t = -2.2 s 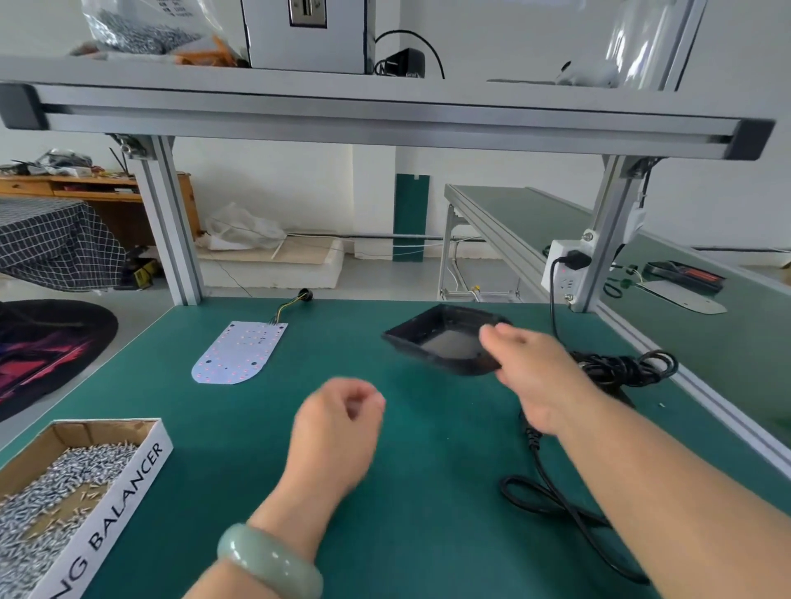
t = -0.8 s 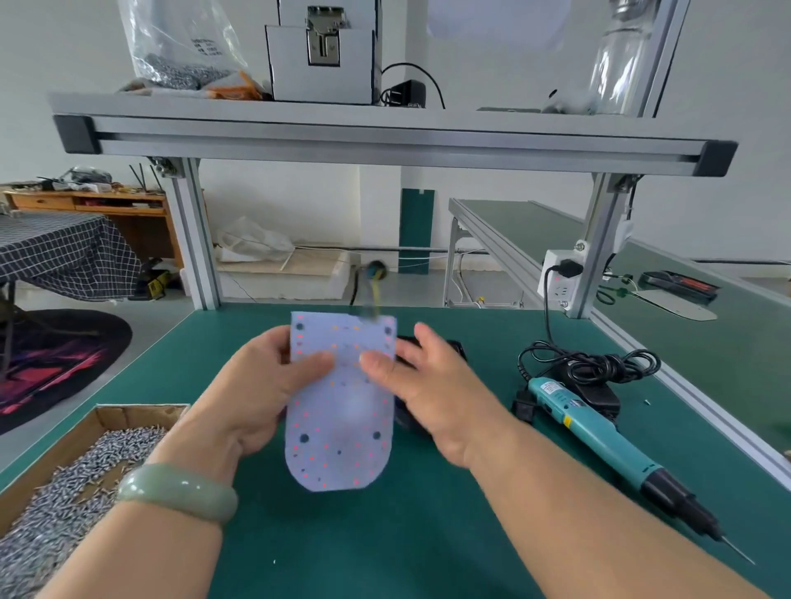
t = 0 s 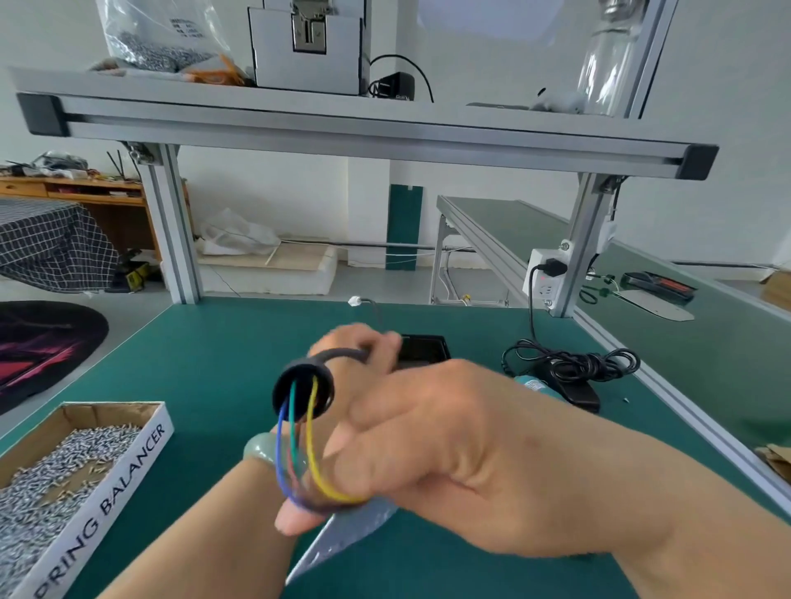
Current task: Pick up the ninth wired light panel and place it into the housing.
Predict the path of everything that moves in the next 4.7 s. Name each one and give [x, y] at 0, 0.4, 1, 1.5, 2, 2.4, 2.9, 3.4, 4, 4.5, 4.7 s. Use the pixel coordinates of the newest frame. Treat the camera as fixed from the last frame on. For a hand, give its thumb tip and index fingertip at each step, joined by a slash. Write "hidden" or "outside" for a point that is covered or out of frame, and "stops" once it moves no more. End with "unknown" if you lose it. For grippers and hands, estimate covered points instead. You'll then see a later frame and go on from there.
black plastic lamp housing: [423, 352] [423, 352] [423, 352] [427, 383] [455, 368] [428, 388] [435, 382] [428, 414] [447, 370] [439, 385] [392, 386]
white LED light panel with cable: [459, 333] [541, 294] [369, 385] [358, 382] [332, 362] [347, 359] [367, 384] [366, 376] [383, 393] [372, 396] [335, 389]

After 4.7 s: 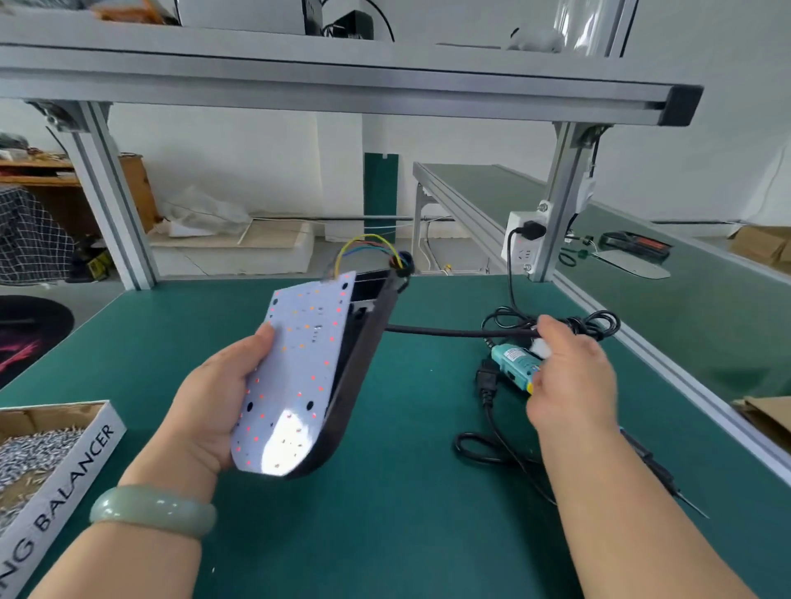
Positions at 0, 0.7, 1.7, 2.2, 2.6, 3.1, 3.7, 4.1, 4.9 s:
black plastic lamp housing: [352, 371] [364, 384] [380, 379] [406, 363] [376, 290] [393, 297] [391, 353] [391, 349] [352, 394]
white LED light panel with cable: [294, 375] [305, 395] [314, 405] [353, 417] [362, 406] [375, 410] [325, 379] [322, 375] [352, 374]
left hand: [278, 328]/[303, 343] [300, 329]/[314, 379] [302, 324]/[326, 372] [332, 351]/[336, 387] [348, 345]/[309, 394] [364, 358]/[328, 391] [289, 316]/[309, 373] [280, 304]/[294, 368] [320, 330]/[307, 372]
right hand: [534, 315]/[552, 340] [363, 376]/[355, 338] [454, 273]/[439, 297] [387, 319]/[413, 329] [405, 315]/[407, 324] [393, 323]/[401, 324] [405, 295]/[368, 311] [393, 300]/[387, 309] [400, 310]/[366, 309]

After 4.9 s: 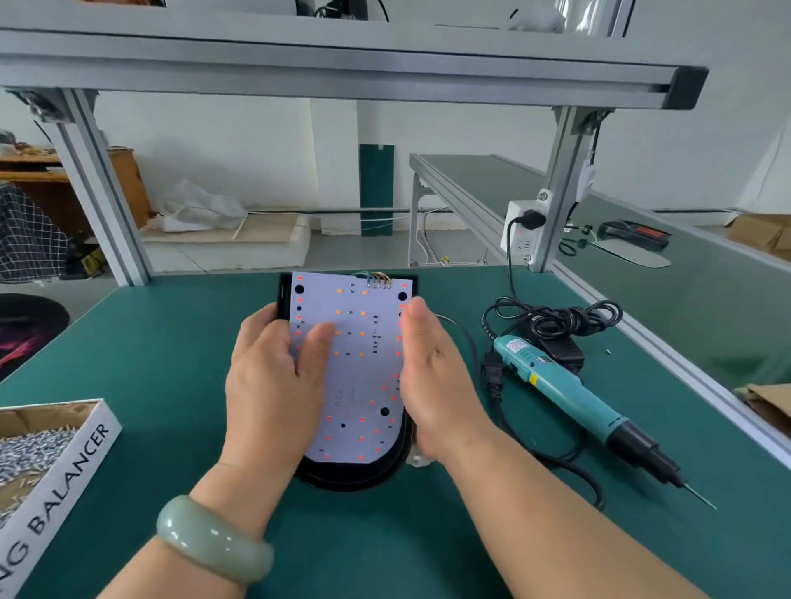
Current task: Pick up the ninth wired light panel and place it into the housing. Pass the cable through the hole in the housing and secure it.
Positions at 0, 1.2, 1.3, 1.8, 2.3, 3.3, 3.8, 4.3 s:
black plastic lamp housing: [352, 389] [360, 389] [358, 389] [377, 382] [355, 325] [302, 308] [286, 319] [246, 324]
white LED light panel with cable: [352, 368] [360, 388] [356, 387] [375, 381] [367, 320] hidden hidden hidden
left hand: [319, 323]/[306, 367] [333, 300]/[331, 307] [331, 300]/[333, 304] [350, 311]/[340, 306] [410, 345]/[363, 287] [303, 327]/[289, 308] [366, 358]/[389, 369] [310, 321]/[337, 366]
right hand: [401, 302]/[365, 301] [387, 311]/[382, 316] [382, 310]/[379, 319] [383, 309]/[389, 305] [363, 340]/[387, 294] [384, 327]/[381, 368] [357, 358]/[370, 386] [323, 357]/[343, 391]

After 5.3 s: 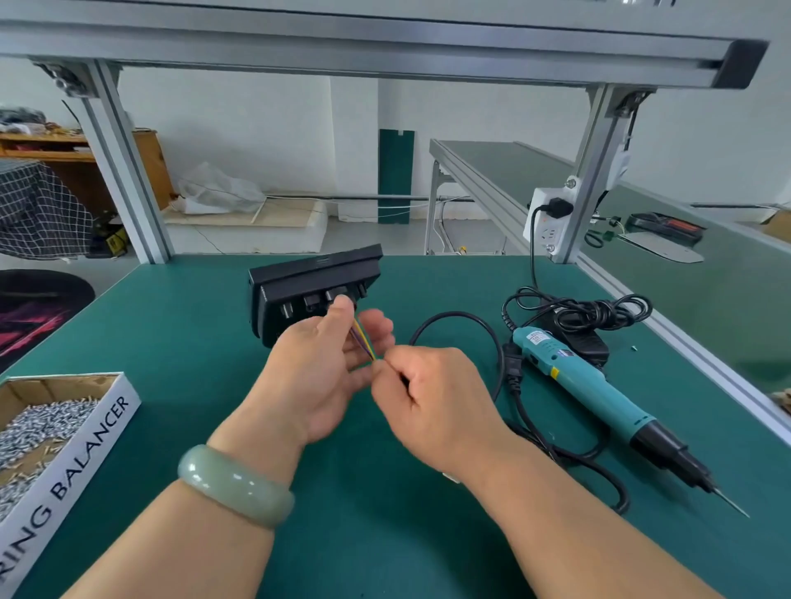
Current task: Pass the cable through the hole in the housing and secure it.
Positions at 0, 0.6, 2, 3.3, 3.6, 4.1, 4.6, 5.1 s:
black plastic lamp housing: [314, 289] [352, 310] [373, 305] [397, 300] [375, 297] [379, 295] stops
left hand: [345, 293]/[382, 320] [338, 333]/[333, 304] [363, 360]/[354, 366] [382, 359]/[426, 340] [366, 354]/[368, 363] [380, 345]/[413, 336] [378, 350]/[387, 364] [380, 349]/[383, 366]
right hand: [372, 360]/[409, 398] [397, 331]/[387, 365] [411, 319]/[409, 290] [438, 312]/[417, 313] [416, 317]/[412, 291] [422, 306]/[422, 287] [432, 309]/[417, 294] [431, 307]/[406, 308]

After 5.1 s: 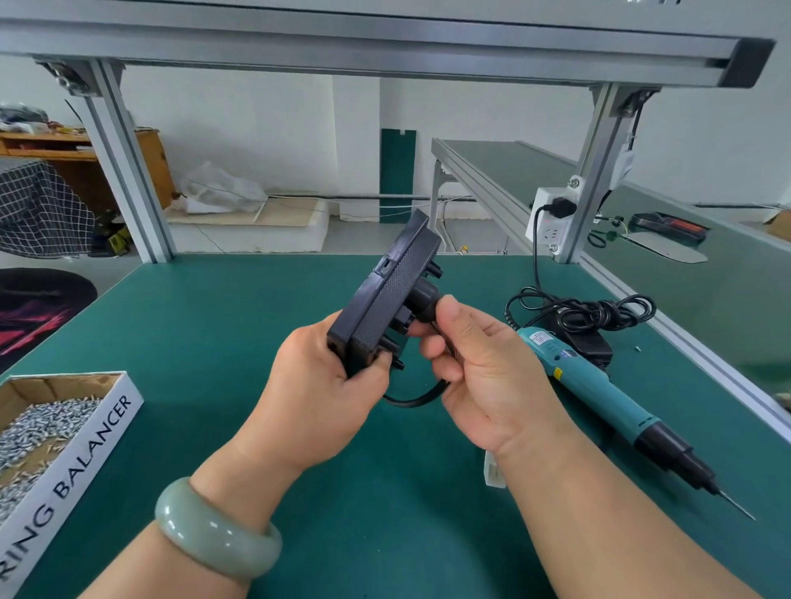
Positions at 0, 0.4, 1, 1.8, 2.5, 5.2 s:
black plastic lamp housing: [387, 294] [379, 297] [385, 312] [364, 317] [400, 399] [406, 408]
white LED light panel with cable: hidden hidden hidden [368, 315] [399, 403] [407, 411]
left hand: [384, 349]/[387, 366] [374, 349]/[404, 353] [363, 366]/[409, 352] [419, 386]/[426, 309] [384, 353]/[361, 388] [405, 351]/[402, 363]
right hand: [435, 307]/[410, 308] [421, 310]/[409, 291] [416, 331]/[443, 360] [423, 303]/[411, 309] [398, 385]/[430, 378] [427, 333]/[432, 348]

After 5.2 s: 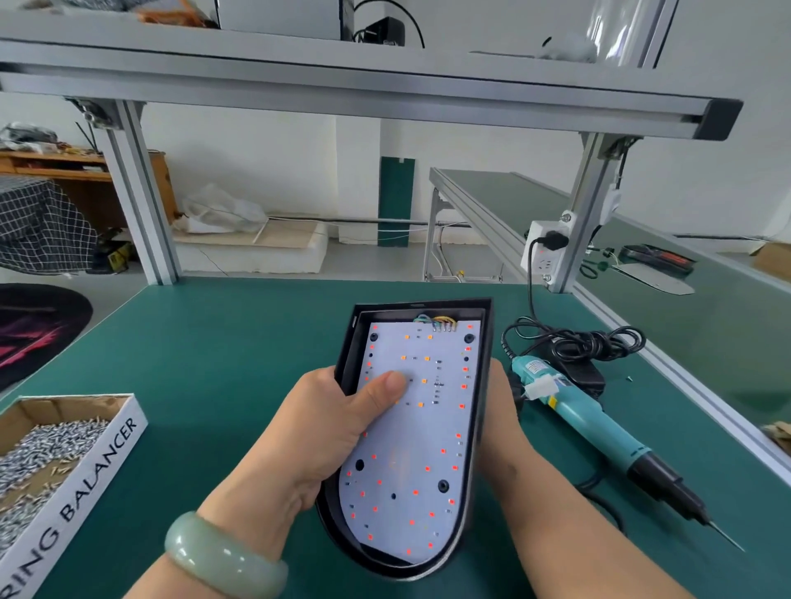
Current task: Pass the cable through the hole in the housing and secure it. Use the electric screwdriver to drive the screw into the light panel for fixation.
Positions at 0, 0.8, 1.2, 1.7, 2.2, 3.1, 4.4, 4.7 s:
black plastic lamp housing: [408, 435] [403, 439] [403, 413] [406, 399] [391, 407] [379, 436] stops
white LED light panel with cable: [409, 437] [403, 441] [400, 416] [401, 401] [387, 411] [378, 439] stops
teal electric screwdriver: [599, 431] [599, 431] [599, 431] [599, 431] [599, 431] hidden [601, 283] [600, 354]
left hand: [409, 379]/[404, 390] [410, 385]/[396, 397] [388, 367]/[374, 377] [398, 358]/[367, 360] [368, 367]/[360, 378] [358, 362]/[305, 350] [183, 340]/[186, 326] [362, 352]/[381, 343]
right hand: [428, 360]/[434, 376] [434, 390]/[423, 408] [428, 354]/[432, 357] [430, 325]/[446, 314] [414, 353]/[416, 365] [482, 334]/[503, 311] [609, 248]/[584, 235] [582, 307]/[576, 308]

